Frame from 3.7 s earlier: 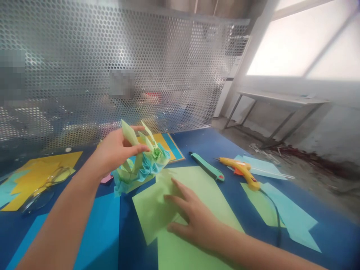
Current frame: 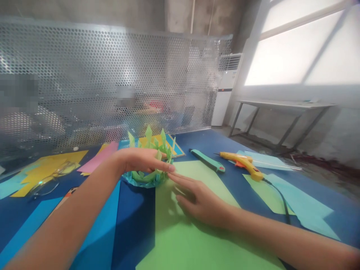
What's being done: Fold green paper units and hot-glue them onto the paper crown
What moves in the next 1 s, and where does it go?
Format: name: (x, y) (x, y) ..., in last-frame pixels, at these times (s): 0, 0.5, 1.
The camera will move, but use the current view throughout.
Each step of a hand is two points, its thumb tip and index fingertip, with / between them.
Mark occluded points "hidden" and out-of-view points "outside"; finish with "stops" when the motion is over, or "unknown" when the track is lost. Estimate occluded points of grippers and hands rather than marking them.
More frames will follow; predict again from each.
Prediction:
right hand: (179, 196)/(164, 177) (188, 217)/(176, 218) outside/(170, 252)

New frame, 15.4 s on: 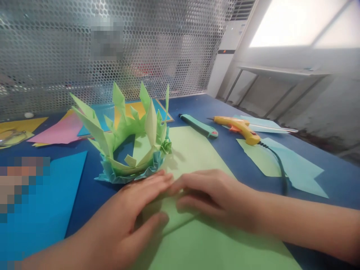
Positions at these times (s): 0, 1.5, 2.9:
small green paper sheet: (172, 211) (173, 211) (185, 210)
left hand: (165, 212)/(174, 183) (160, 220)/(187, 190) (161, 218)/(187, 199)
right hand: (175, 202)/(174, 203) (190, 211)/(176, 225) (214, 186)/(230, 211)

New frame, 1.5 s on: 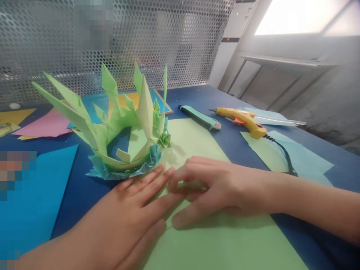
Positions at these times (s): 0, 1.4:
small green paper sheet: (172, 210) (185, 208)
left hand: (157, 218)/(188, 187) (159, 217)/(187, 196)
right hand: (190, 210)/(175, 225) (217, 183)/(236, 211)

